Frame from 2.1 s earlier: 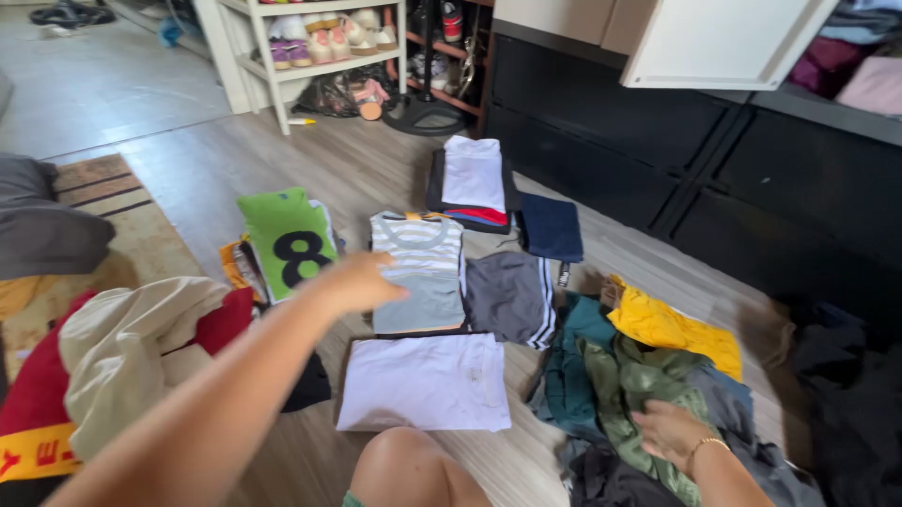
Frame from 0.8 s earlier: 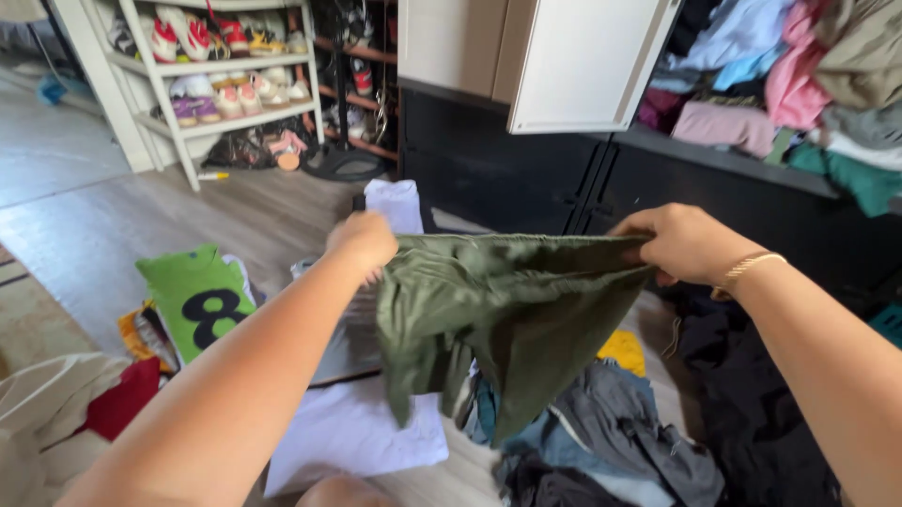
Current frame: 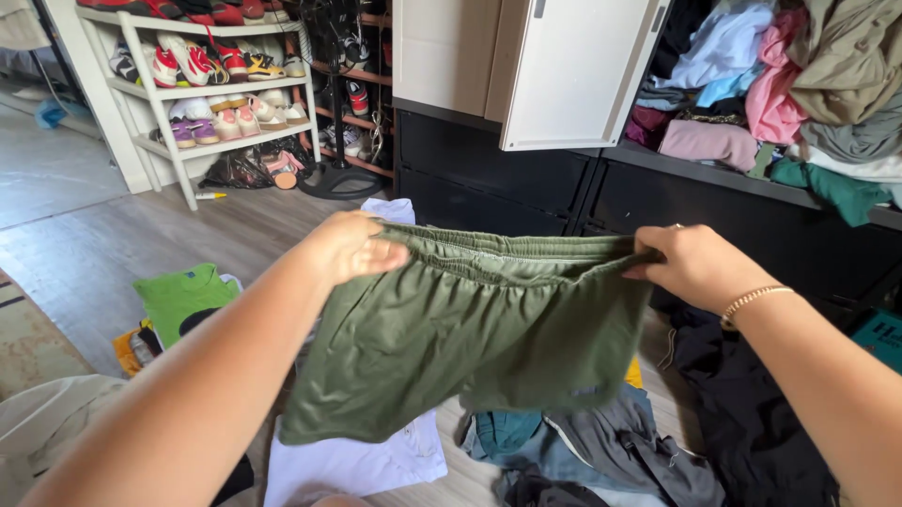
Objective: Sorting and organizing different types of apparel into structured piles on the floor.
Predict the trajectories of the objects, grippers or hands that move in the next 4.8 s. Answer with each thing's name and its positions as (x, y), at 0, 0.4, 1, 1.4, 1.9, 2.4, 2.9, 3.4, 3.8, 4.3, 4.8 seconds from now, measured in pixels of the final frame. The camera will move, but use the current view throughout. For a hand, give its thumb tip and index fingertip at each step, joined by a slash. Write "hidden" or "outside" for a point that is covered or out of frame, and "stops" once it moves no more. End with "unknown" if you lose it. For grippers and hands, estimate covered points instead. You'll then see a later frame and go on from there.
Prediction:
olive green shorts: (472, 324) (502, 289) (501, 307) (482, 335) (472, 346) (474, 338) (453, 392) (496, 422) (490, 369) (432, 394) (435, 293)
left hand: (378, 227)/(384, 224) (377, 201)/(377, 208) (375, 224)/(386, 202) (479, 217)/(458, 235) (479, 239)/(489, 190) (399, 244)/(422, 244) (420, 331)/(420, 287) (459, 368)/(465, 374) (463, 336)/(472, 331) (406, 396)/(428, 383) (403, 335)/(407, 330)
right hand: (627, 277)/(641, 257) (640, 257)/(649, 243) (657, 235)/(656, 234) (566, 239)/(562, 232) (513, 317)/(552, 250) (556, 278)/(553, 286) (524, 329)/(515, 321) (523, 359)/(549, 358) (530, 402)/(494, 433) (477, 389)/(458, 394) (458, 293)/(469, 290)

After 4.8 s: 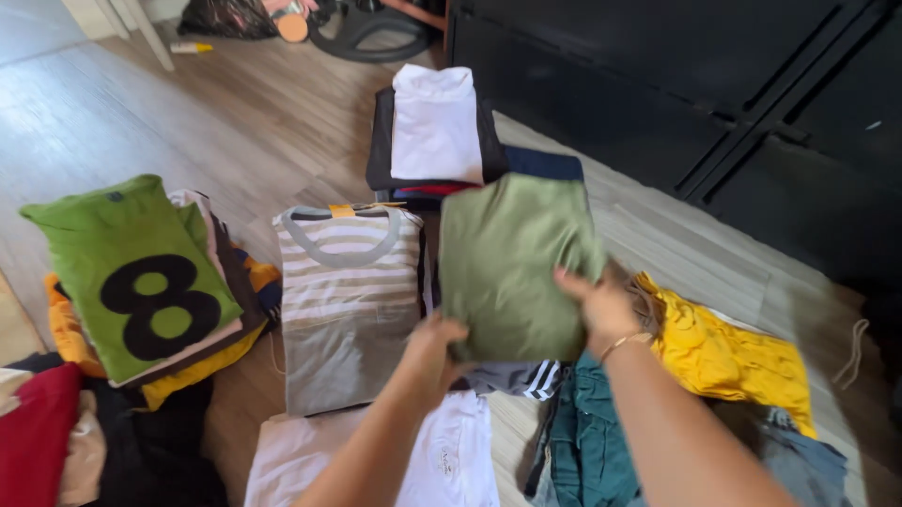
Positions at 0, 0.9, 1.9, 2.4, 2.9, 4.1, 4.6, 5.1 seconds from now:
olive green shorts: (517, 268) (494, 312) stops
yellow T-shirt: (726, 356) (726, 356) (726, 356) (680, 361) (713, 357) outside outside (523, 464)
beige shirt with white lettering: (641, 303) (641, 303) (641, 303) (597, 310) (614, 305) outside outside outside
left hand: (461, 328)/(466, 312) (444, 369)/(449, 367) (433, 379)/(437, 369) unknown
right hand: (556, 272)/(568, 260) (538, 421)/(553, 386) (552, 424)/(563, 381) (772, 382)/(779, 396) (811, 370)/(805, 364) outside outside outside

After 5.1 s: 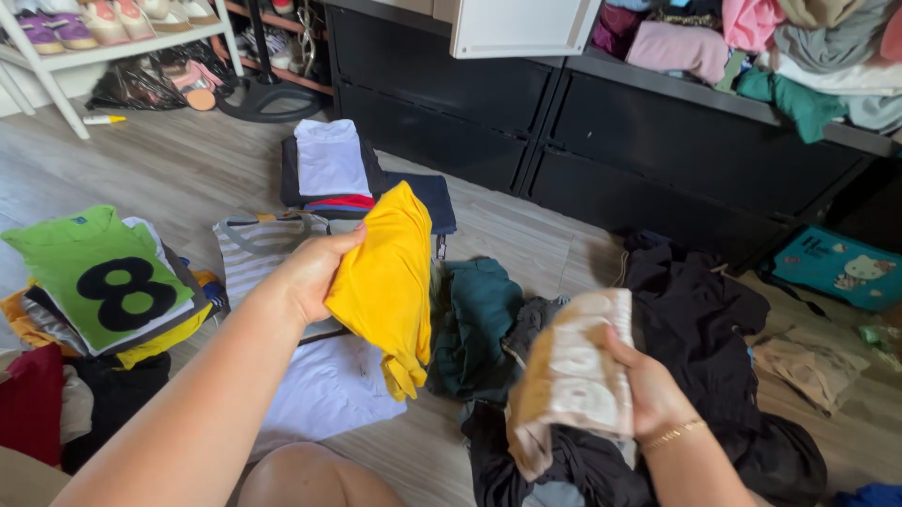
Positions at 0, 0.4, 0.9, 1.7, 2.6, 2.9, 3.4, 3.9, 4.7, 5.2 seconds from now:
yellow T-shirt: (388, 284) (384, 280) (532, 356) (569, 358) (551, 374) (530, 390) (549, 399) (538, 393) (519, 401) (517, 394)
beige shirt with white lettering: (575, 380) (511, 337) (476, 333) (428, 328) (437, 340) (457, 359) (476, 357) (473, 355) (422, 405) (424, 398)
left hand: (367, 226)/(400, 238) (373, 215)/(398, 229) (551, 381)/(556, 357) (463, 348)/(477, 335) (473, 368)/(476, 348) (492, 384)/(487, 361) (512, 384)/(508, 351) (510, 383)/(506, 349) (496, 392)/(488, 374) (523, 426)/(515, 418)
right hand: (612, 331)/(570, 341) (563, 295)/(529, 303) (600, 335)/(563, 335) (668, 301)/(629, 310) (644, 338)/(631, 337) (527, 384)/(537, 371) (597, 380)/(595, 369) (581, 367)/(583, 358) (578, 393)/(590, 393) (573, 408)/(583, 404)

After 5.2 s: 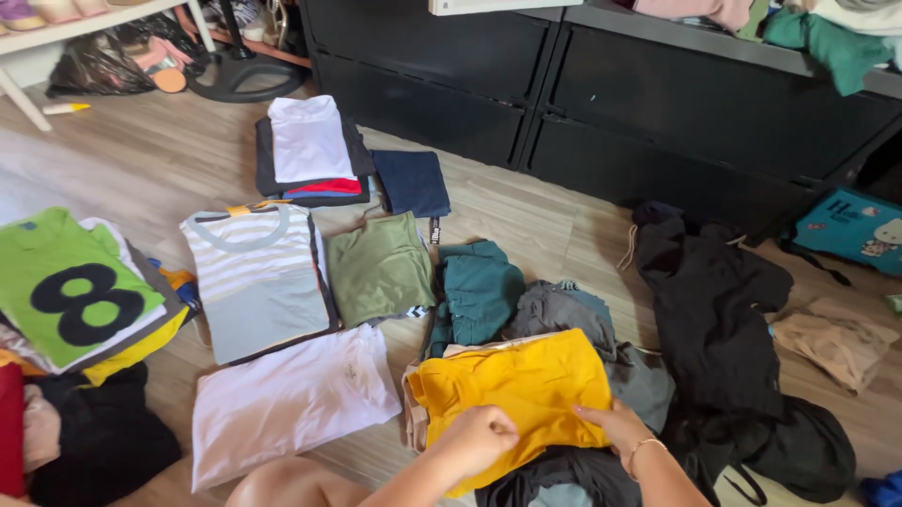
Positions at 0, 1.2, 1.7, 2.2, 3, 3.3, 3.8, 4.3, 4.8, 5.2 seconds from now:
yellow T-shirt: (514, 397) (325, 229) (103, 203) (48, 58) (217, 266) (239, 269) (217, 262) (206, 199) (212, 239) (225, 260)
beige shirt with white lettering: (414, 406) (355, 401) (197, 339) (128, 181) hidden hidden hidden (259, 237) (241, 299) (240, 340)
gray striped shirt bundle: (259, 282) (259, 282) (259, 282) (259, 282) (259, 282) (259, 282) (259, 282) (259, 282) (225, 323) (186, 311)
left hand: (519, 439)/(511, 427) (333, 259)/(361, 232) (60, 250)/(74, 240) outside/(3, 73) (234, 305)/(223, 268) (196, 337)/(191, 339) (208, 322)/(213, 328) (221, 369)/(218, 379) (222, 362)/(221, 364) (202, 337)/(235, 335)
right hand: (575, 408)/(586, 400) (437, 327)/(425, 283) (240, 261)/(224, 238) (168, 108)/(164, 85) (276, 340)/(257, 297) (307, 322)/(329, 308) (239, 350)/(223, 302) (261, 224)/(270, 234) (253, 299)/(254, 301) (251, 346)/(244, 308)

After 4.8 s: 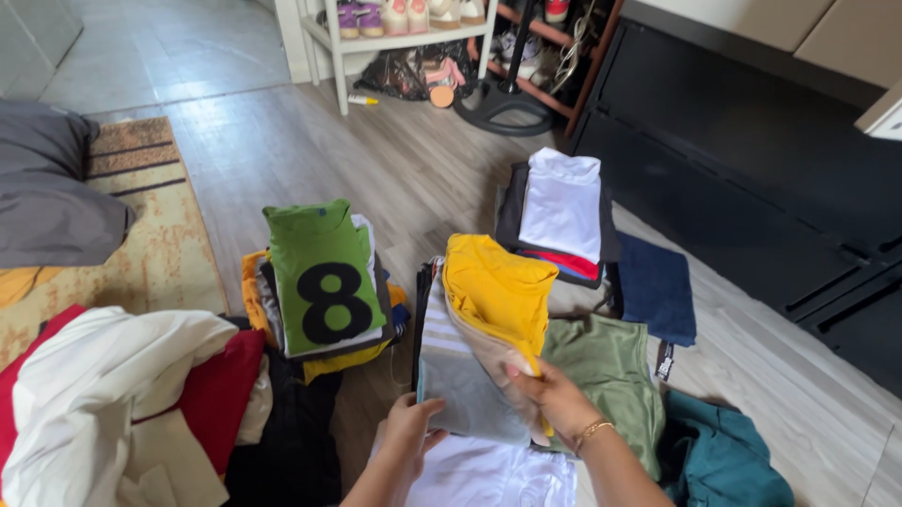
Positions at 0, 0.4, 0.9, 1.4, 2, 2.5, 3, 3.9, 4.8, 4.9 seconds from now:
yellow T-shirt: (500, 293) (497, 313) (524, 295) (520, 292) (520, 268) (762, 248) (533, 216) (492, 324) stops
beige shirt with white lettering: (493, 359) (471, 397) (527, 348) (522, 344) (524, 338) (797, 397) (576, 298) hidden hidden hidden
gray striped shirt bundle: (458, 366) (442, 351) (491, 356) (480, 353) (472, 340) (453, 298) (280, 312) (491, 465) (477, 482) (473, 468)
left hand: (439, 402)/(432, 398) (444, 378)/(466, 386) (533, 459)/(513, 382) (530, 454)/(522, 387) (506, 385)/(459, 377) (390, 183)/(398, 193) (243, 229)/(257, 228) (415, 381)/(423, 360) outside/(523, 428) outside/(556, 447)
right hand: (509, 369)/(499, 364) (480, 411)/(484, 363) (554, 370)/(534, 372) (550, 377)/(530, 378) (559, 335)/(548, 343) (809, 295)/(760, 291) (620, 229)/(596, 204) (624, 469)/(577, 438) outside/(621, 483) outside/(662, 500)

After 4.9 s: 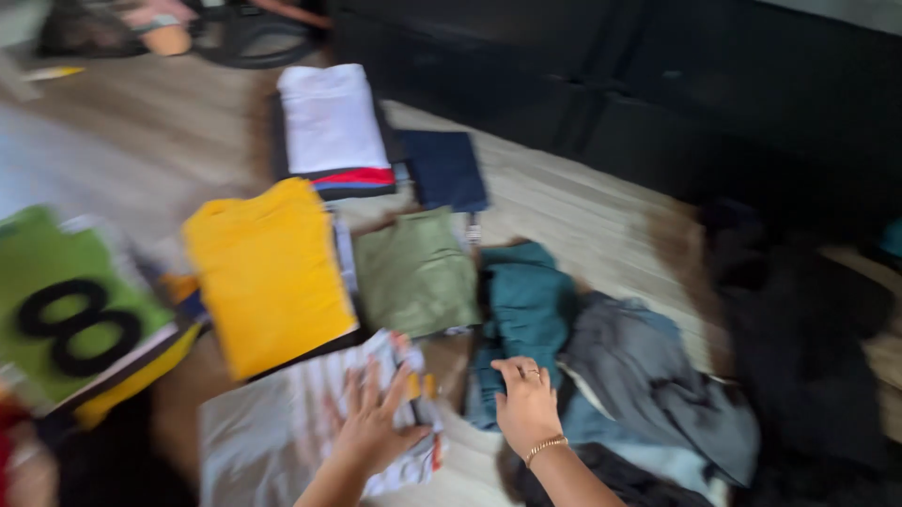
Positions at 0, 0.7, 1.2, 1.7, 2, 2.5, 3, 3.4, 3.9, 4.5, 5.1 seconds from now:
gray striped shirt bundle: (317, 425) (351, 422) stops
teal shorts: (528, 310) (528, 310) (791, 466) (692, 391) (589, 380) outside (872, 437) (755, 361) (641, 506) (651, 452) (701, 343)
left hand: (421, 434)/(400, 366) (451, 424)/(431, 354) (619, 354)/(604, 214) (642, 306)/(652, 244) outside (496, 308)/(506, 323) (606, 320)/(616, 325) (582, 174)/(562, 176) outside (675, 206)/(647, 157) (609, 398)/(627, 353)
right hand: (498, 400)/(497, 365) (615, 386)/(594, 361) outside outside (895, 277)/outside unknown

